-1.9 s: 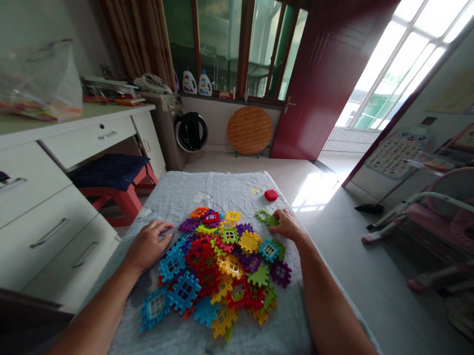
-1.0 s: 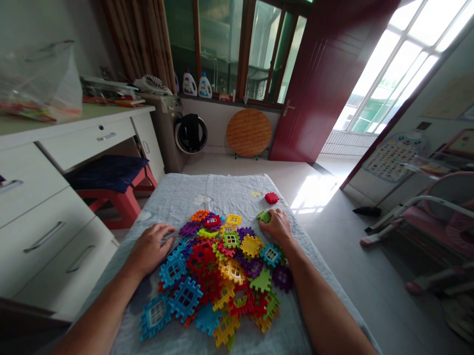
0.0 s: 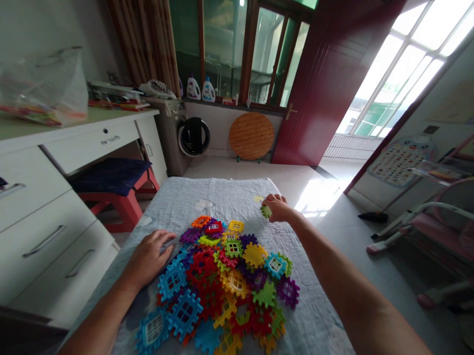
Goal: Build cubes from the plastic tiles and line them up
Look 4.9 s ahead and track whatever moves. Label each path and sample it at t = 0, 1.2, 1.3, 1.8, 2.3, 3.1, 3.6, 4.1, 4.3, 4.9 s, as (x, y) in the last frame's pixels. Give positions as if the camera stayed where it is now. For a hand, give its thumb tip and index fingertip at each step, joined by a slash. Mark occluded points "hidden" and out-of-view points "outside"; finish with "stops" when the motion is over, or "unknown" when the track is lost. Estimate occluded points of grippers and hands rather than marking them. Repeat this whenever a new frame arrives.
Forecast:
right hand: (271, 220)/(262, 208) (266, 213)/(258, 203) (266, 212)/(258, 201) (277, 214)/(269, 201) (277, 212)/(271, 201) (278, 212)/(273, 201) (265, 213)/(259, 203) (269, 203)/(266, 189) (289, 192)/(287, 183) (275, 217)/(271, 210)

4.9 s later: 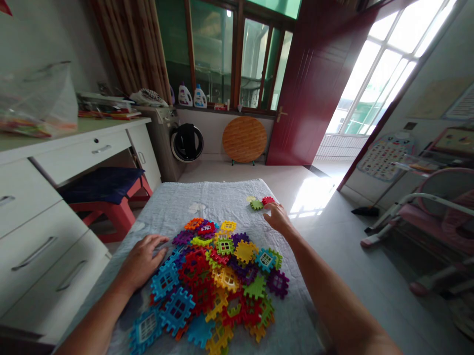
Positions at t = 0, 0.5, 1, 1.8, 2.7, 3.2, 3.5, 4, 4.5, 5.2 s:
light blue window tile: (266, 259) (266, 259) (266, 259) (264, 258) (252, 229) (248, 229) stops
green window tile: (225, 246) (225, 246) (225, 246) (225, 246) (225, 246) (225, 246) (225, 246) (224, 241) (236, 229) (246, 224)
purple plastic tile: (278, 283) (278, 283) (278, 283) (278, 283) (270, 252) hidden hidden hidden hidden (271, 251)
right hand: (266, 215)/(262, 208) (259, 212)/(252, 203) (256, 211)/(250, 196) (262, 258)/(265, 249) (255, 232)/(257, 227) (259, 249)/(262, 238) (257, 240)/(256, 225) (230, 241)/(227, 246) (237, 237)/(237, 225) (243, 230)/(242, 217)

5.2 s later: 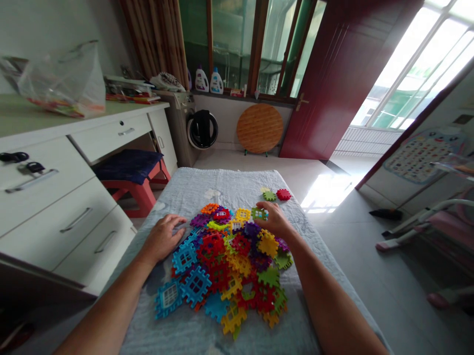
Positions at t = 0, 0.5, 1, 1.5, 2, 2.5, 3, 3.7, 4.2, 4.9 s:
light blue window tile: (264, 219) (264, 219) (264, 219) (264, 219) (264, 219) (264, 219) (264, 219) (264, 219) (267, 221) (272, 226)
green window tile: (260, 214) (275, 225) (274, 226) (272, 225) (272, 198) (267, 195) (266, 196) (267, 195) stops
right hand: (258, 219)/(257, 207) (276, 235)/(270, 220) (276, 236)/(270, 221) (275, 236)/(269, 220) (274, 207)/(270, 196) (270, 201)/(266, 192) (272, 204)/(265, 194) (273, 203)/(263, 190) (274, 225)/(266, 218) (273, 214)/(271, 210)

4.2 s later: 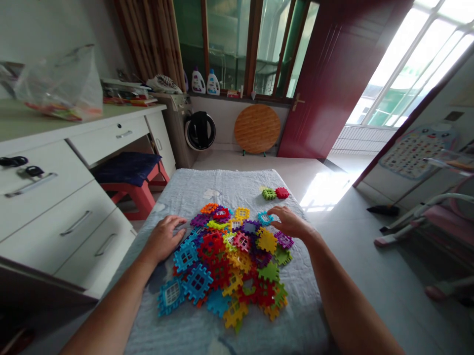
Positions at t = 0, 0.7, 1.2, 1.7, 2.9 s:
left hand: (184, 228)/(187, 223) (185, 230)/(187, 223) (185, 230)/(187, 223) (194, 219)/(196, 213) (214, 222)/(216, 219)
right hand: (272, 223)/(265, 216) (272, 211)/(269, 208) (272, 222)/(270, 215) (270, 225)/(267, 213) (274, 225)/(266, 214)

